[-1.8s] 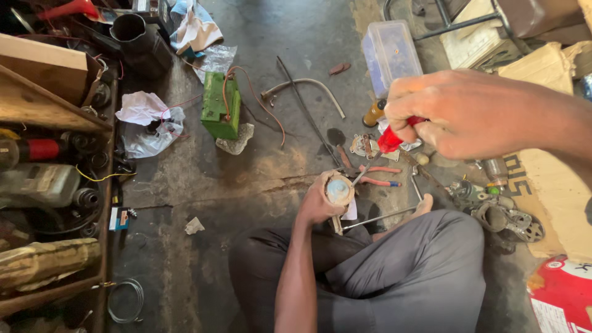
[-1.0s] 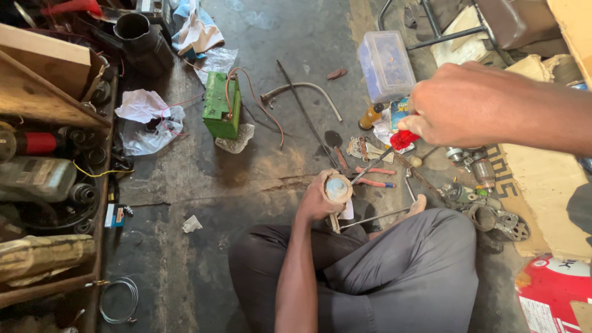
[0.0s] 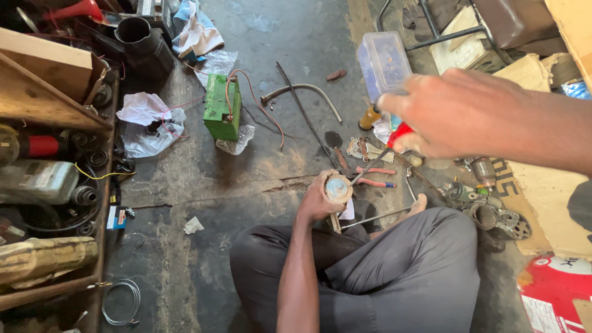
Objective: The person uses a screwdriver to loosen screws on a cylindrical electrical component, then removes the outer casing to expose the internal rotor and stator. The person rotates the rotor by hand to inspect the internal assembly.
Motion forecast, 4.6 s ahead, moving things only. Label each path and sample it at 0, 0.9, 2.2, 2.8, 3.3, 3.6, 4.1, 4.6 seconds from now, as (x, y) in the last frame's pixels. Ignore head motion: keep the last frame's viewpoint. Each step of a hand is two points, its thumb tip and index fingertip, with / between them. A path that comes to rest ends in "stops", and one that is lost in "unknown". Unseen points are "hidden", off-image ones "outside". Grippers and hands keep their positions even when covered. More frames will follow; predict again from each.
red-handled screwdriver: (392, 145) (401, 144) (396, 149) (385, 156) (381, 153) (382, 150) (381, 146) (390, 141)
left hand: (344, 206)/(334, 172) (344, 205)/(335, 170) (350, 190)/(345, 182) (354, 194)/(346, 181) (356, 200)/(342, 175) (348, 208)/(342, 174) (348, 207)/(337, 171) (348, 206)/(336, 173)
right hand: (407, 149)/(398, 108) (424, 135)/(440, 121) (409, 136)/(431, 122) (426, 140)/(438, 136) (394, 157)/(420, 136) (414, 139)/(413, 128) (407, 140)/(383, 127) (405, 135)/(395, 113)

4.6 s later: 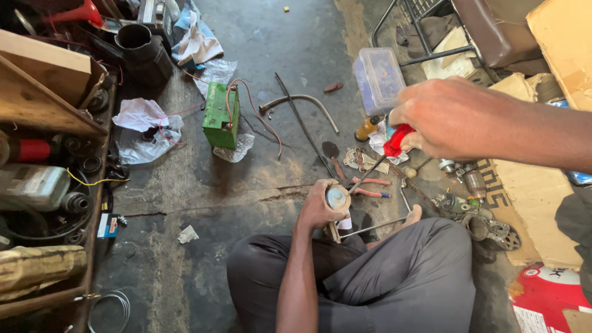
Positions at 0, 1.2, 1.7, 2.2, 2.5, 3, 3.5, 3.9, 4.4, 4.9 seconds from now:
red-handled screwdriver: (389, 152) (386, 159) (386, 159) (386, 159) (388, 160) (389, 160) (385, 161) (387, 163) (388, 160) (388, 158)
right hand: (404, 146)/(395, 124) (404, 148)/(384, 144) (395, 159)/(387, 141) (407, 151)/(380, 141) (393, 150)/(413, 139) (388, 145)/(409, 122) (389, 173)/(380, 134) (407, 155)/(385, 147) (412, 151)/(394, 145) (409, 142)/(407, 133)

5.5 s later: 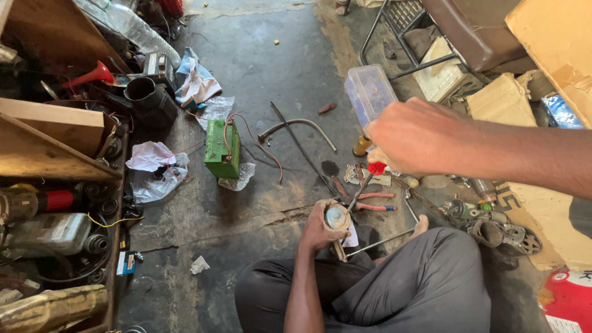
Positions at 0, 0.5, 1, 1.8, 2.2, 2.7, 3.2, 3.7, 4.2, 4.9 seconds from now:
left hand: (348, 235)/(333, 201) (347, 234)/(334, 202) (349, 234)/(334, 203) (349, 233)/(334, 202) (348, 233)/(335, 201) (348, 233)/(334, 201) (348, 233)/(333, 201) (346, 235)/(343, 206) stops
right hand: (401, 147)/(400, 141) (394, 161)/(399, 147) (399, 150)/(391, 142) (381, 165)/(373, 167) (391, 164)/(394, 148) (398, 166)/(410, 146) (386, 165)/(392, 146) (380, 163)/(375, 145) (399, 152)/(401, 141) (381, 162)/(366, 161)

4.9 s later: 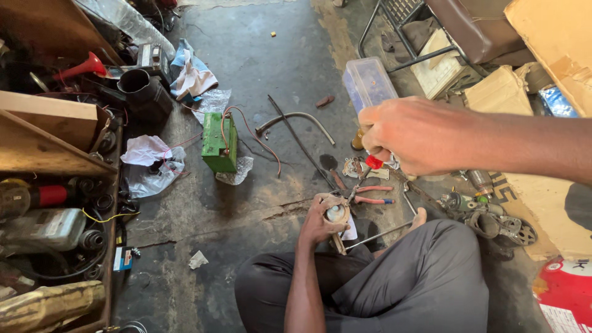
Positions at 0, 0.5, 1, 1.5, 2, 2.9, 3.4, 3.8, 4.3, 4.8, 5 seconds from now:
red-handled screwdriver: (373, 164) (369, 157) (370, 153) (381, 157) (376, 157) (370, 162) (376, 164) (373, 174) (378, 163) (363, 175) (366, 173)
left hand: (346, 229)/(343, 201) (345, 229)/(341, 201) (345, 228)/(341, 201) (347, 230)/(343, 203) (347, 230)/(343, 203) (346, 230)/(343, 203) (346, 230)/(343, 203) (348, 234)/(331, 191) stops
right hand: (384, 155)/(369, 154) (388, 163)/(364, 139) (380, 151)/(386, 119) (391, 133)/(381, 134) (388, 144)/(357, 141) (394, 155)/(367, 147) (395, 168)/(375, 140) (402, 164)/(379, 159) (425, 158)/(384, 146) (391, 170)/(360, 159) (384, 167)/(366, 156)

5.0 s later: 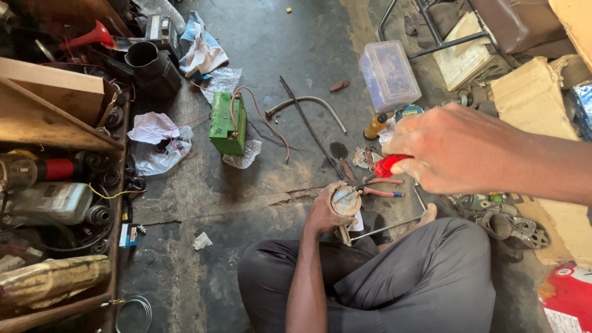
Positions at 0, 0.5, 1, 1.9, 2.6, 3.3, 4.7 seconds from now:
red-handled screwdriver: (382, 169) (385, 166) (382, 170) (380, 170) (388, 161) (417, 169) (381, 144)
cylindrical metal motor: (345, 203) (345, 203) (346, 204) (346, 203) (350, 207) (357, 209) (359, 212)
left hand: (355, 222)/(342, 184) (355, 223)/(342, 184) (355, 224)/(342, 184) (352, 221)/(343, 179) (357, 222)/(348, 186) (363, 224)/(356, 190) (366, 227)/(357, 195)
right hand: (403, 165)/(384, 151) (405, 164)/(385, 147) (408, 171)/(381, 157) (417, 171)/(380, 156) (400, 160)/(433, 153) (441, 176)/(451, 159) (404, 154)/(395, 153)

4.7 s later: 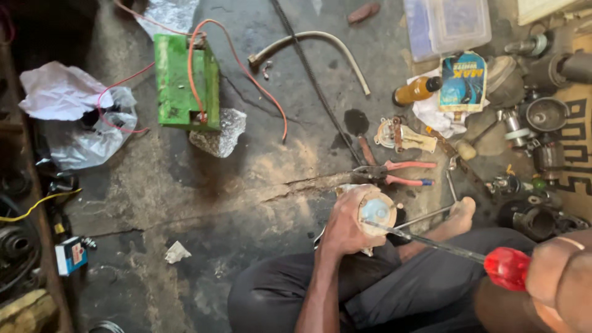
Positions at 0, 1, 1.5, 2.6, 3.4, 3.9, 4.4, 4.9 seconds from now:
red-handled screwdriver: (492, 264) (476, 257) (477, 300) (485, 324) outside (466, 288) (444, 255) (464, 257)
cylindrical metal motor: (375, 215) (375, 215) (366, 208) (360, 206) (361, 205) (361, 201) stops
left hand: (381, 237)/(374, 191) (381, 234)/(379, 196) (375, 227)/(367, 184) (370, 227)/(364, 179) (371, 227)/(367, 184) (369, 225)/(364, 179) (371, 224)/(364, 177) (374, 223)/(368, 179)
right hand: outside/(532, 313) (569, 315)/(560, 301) outside outside outside/(575, 313) (485, 264)/(538, 247) (505, 286)/(503, 210) (568, 285)/(487, 219)

